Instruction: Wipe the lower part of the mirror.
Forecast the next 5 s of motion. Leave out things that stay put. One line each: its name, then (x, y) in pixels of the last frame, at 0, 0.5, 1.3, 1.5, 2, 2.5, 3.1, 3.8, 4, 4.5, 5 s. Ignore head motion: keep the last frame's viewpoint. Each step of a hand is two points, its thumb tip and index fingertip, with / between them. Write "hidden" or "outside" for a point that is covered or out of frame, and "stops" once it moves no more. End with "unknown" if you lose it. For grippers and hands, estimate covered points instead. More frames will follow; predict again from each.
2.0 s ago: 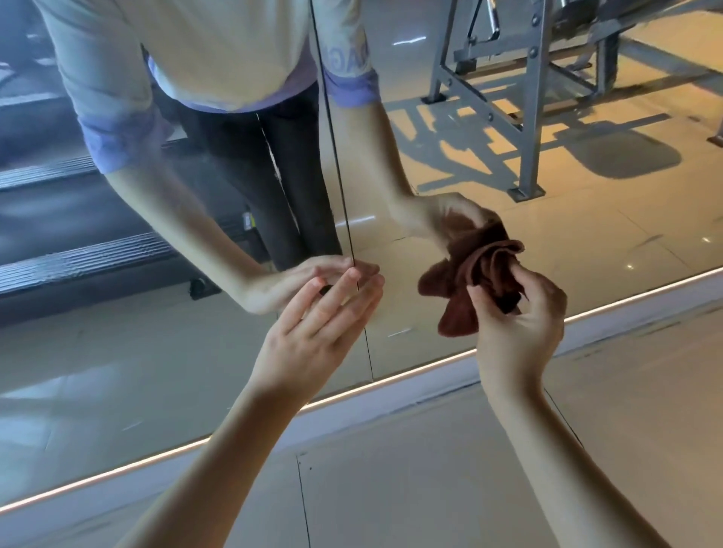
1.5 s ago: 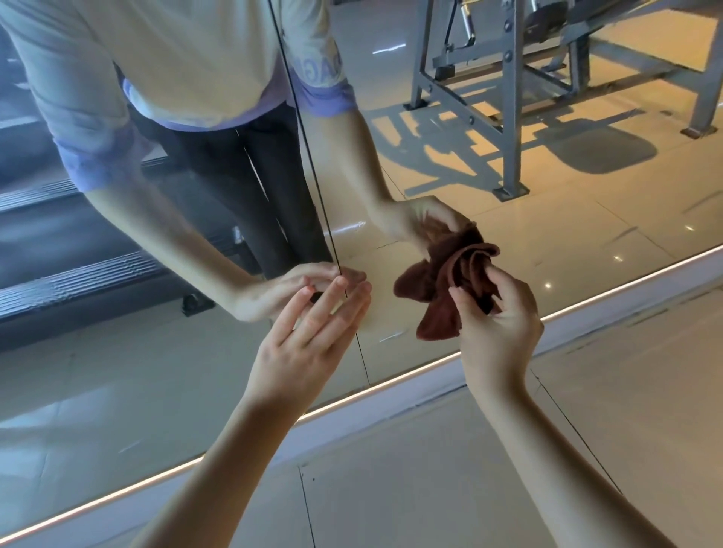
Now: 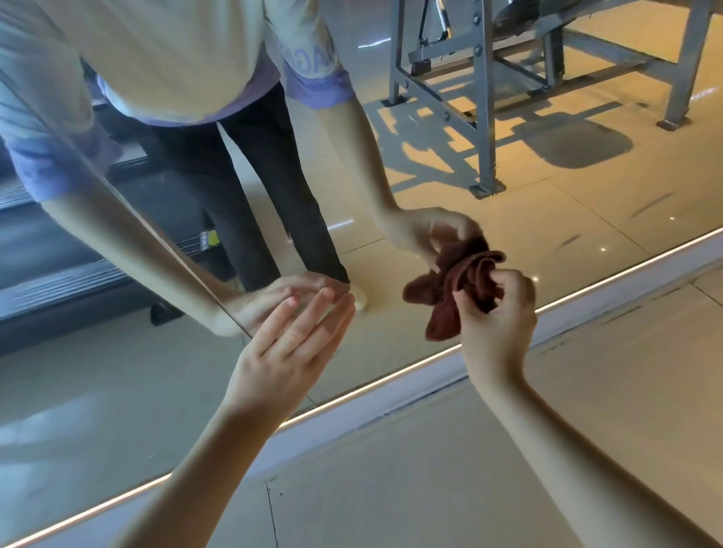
dark brown cleaning cloth: (469, 287) (444, 264) (478, 238) (497, 237) (486, 260) (531, 247) (555, 195) (572, 223) (533, 249) (551, 245) (606, 220)
left hand: (320, 324)/(346, 295) (330, 309)/(361, 279) (332, 296)/(361, 262) (348, 298)/(378, 265) (374, 289)/(403, 261) (407, 269)/(441, 237) (407, 268)/(437, 236) (440, 259)/(468, 234) (444, 261)/(468, 238) (446, 260)/(472, 234) (496, 240)/(536, 203)
right hand: (463, 294)/(480, 280) (443, 270)/(456, 246) (478, 243)/(493, 208) (495, 245)/(511, 210) (494, 271)/(508, 241) (525, 250)/(544, 232) (563, 200)/(576, 162) (571, 231)/(588, 200) (530, 261)/(549, 229) (546, 250)/(566, 229) (595, 231)/(618, 207)

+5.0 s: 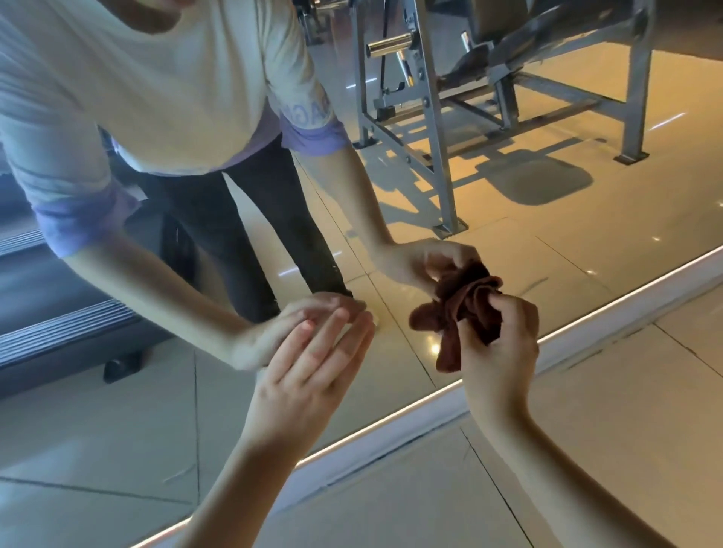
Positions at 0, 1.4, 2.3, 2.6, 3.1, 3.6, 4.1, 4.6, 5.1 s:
dark brown cleaning cloth: (469, 313) (521, 274) (437, 344) (450, 338) (445, 333) (491, 320) (460, 336) (540, 277) (545, 292)
left hand: (335, 350)/(363, 315) (389, 321)/(421, 289) (391, 325)/(419, 294) (392, 325)/(417, 294) (370, 343)/(397, 311) (375, 345)/(401, 319) (399, 334)/(424, 305) (431, 318)/(452, 290) (446, 314)/(471, 286)
right hand: (461, 324)/(477, 301) (519, 282)/(535, 259) (436, 352)/(451, 334) (448, 341)/(463, 329) (444, 338)/(462, 323) (481, 325)/(501, 314) (456, 337)/(471, 322) (534, 286)/(549, 269) (540, 296)/(556, 282)

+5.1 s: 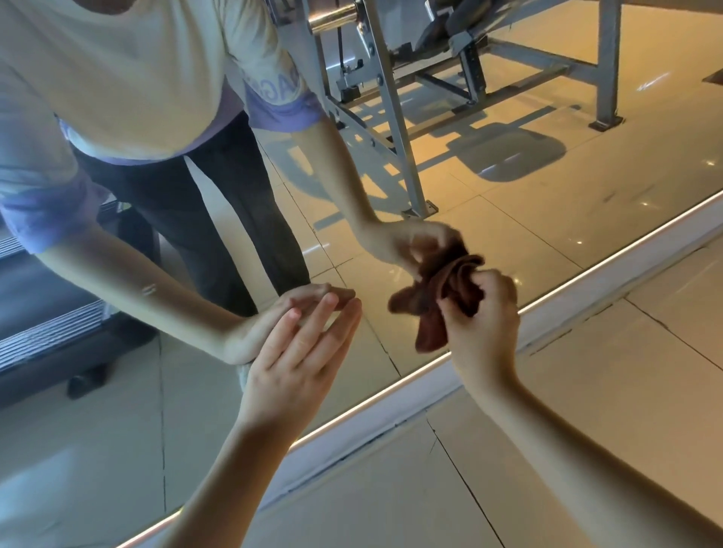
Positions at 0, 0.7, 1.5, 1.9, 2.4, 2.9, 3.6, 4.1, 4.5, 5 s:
dark brown cleaning cloth: (452, 293) (456, 290) (491, 256) (446, 286) (487, 264) (466, 284) (488, 263) (535, 225) (556, 211) (493, 268)
left hand: (319, 333)/(345, 299) (333, 335)/(358, 302) (328, 325)/(351, 286) (325, 325)/(349, 287) (327, 324)/(350, 286) (331, 326)/(354, 287) (376, 294)/(404, 255) (404, 277)/(429, 245) (416, 276)/(443, 240) (437, 270)/(456, 240)
right hand: (448, 297)/(462, 281) (446, 291)/(465, 282) (485, 254)/(507, 234) (442, 282)/(456, 271) (478, 264)/(494, 249) (457, 285)/(474, 269) (486, 260)/(502, 244) (529, 230)/(544, 207) (551, 213)/(567, 191) (497, 274)/(512, 253)

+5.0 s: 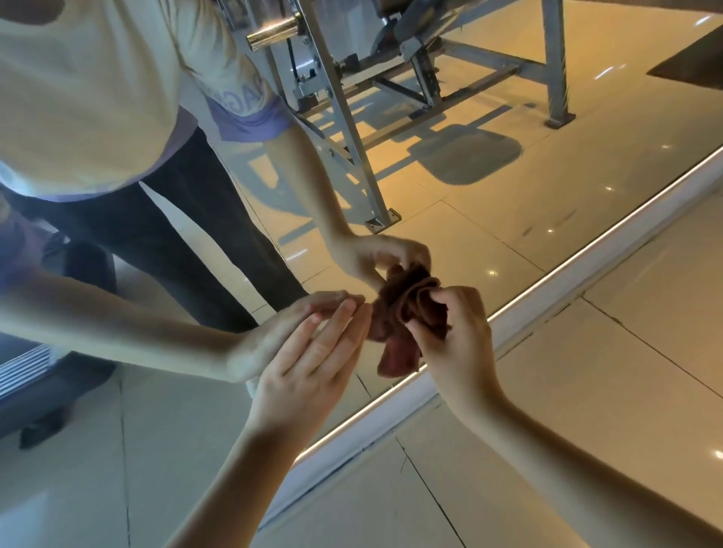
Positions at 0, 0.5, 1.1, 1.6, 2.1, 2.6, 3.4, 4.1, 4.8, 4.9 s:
dark brown cleaning cloth: (412, 318) (462, 297) (457, 277) (518, 232) (517, 239) (510, 255) (521, 249) (524, 244) (533, 237) (510, 254)
left hand: (336, 341)/(357, 304) (353, 331)/(372, 293) (389, 291)/(414, 247) (402, 296)/(423, 256) (413, 287)/(427, 252) (429, 270)/(449, 235) (464, 249)/(487, 213) (477, 253)/(494, 224) (468, 260)/(492, 223) (468, 261)/(492, 224)
right hand: (417, 322)/(429, 301) (463, 293)/(474, 276) (460, 276)/(473, 258) (513, 233)/(526, 212) (510, 241)/(524, 223) (505, 255)/(518, 236) (519, 249)/(533, 231) (520, 246)/(535, 224) (530, 251)/(538, 225) (519, 267)/(513, 245)

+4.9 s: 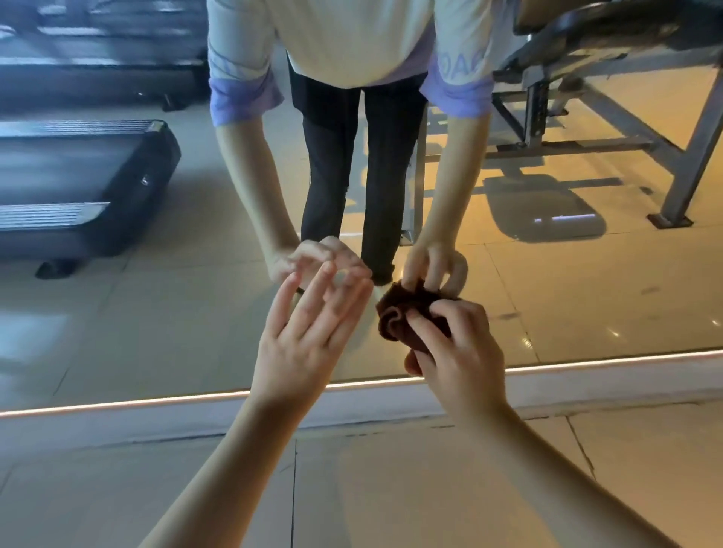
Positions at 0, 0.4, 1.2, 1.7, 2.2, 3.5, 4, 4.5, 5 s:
dark brown cleaning cloth: (411, 322) (440, 322) (501, 328) (548, 323) (493, 324) (658, 295) (623, 311) (661, 299) (672, 299)
left hand: (335, 303)/(359, 276) (371, 303)/(401, 280) (391, 301)/(432, 278) (387, 302)/(429, 277) (390, 300)/(431, 276) (499, 282)/(553, 256) (540, 292)/(579, 262) (585, 284)/(623, 259) (578, 284)/(627, 253)
right hand: (418, 340)/(415, 313) (452, 333)/(445, 311) (498, 329)/(522, 312) (540, 321)/(569, 312) (492, 324)/(515, 311) (659, 285)/(684, 282) (628, 302)/(647, 299) (664, 293)/(695, 282) (677, 294)/(716, 280)

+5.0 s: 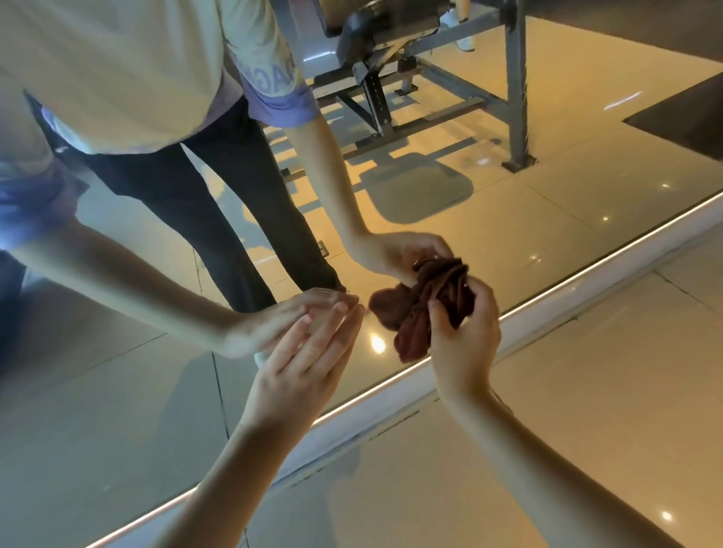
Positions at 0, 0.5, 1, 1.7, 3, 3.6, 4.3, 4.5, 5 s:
dark brown cleaning cloth: (436, 305) (432, 308) (475, 277) (514, 252) (528, 232) (514, 161) (507, 172) (466, 209) (547, 198)
left hand: (322, 344)/(348, 303) (351, 328)/(375, 291) (370, 314)/(388, 281) (405, 295)/(424, 261) (406, 288)/(434, 253) (389, 266)/(402, 219) (378, 275)/(399, 224) (382, 273)/(405, 224) (403, 275)/(437, 236)
right hand: (437, 300)/(462, 276) (434, 304)/(449, 289) (475, 274)/(493, 255) (514, 247)/(539, 226) (522, 237)/(542, 201) (524, 157)/(516, 124) (509, 166)/(527, 119) (473, 206)/(474, 164) (545, 202)/(564, 164)

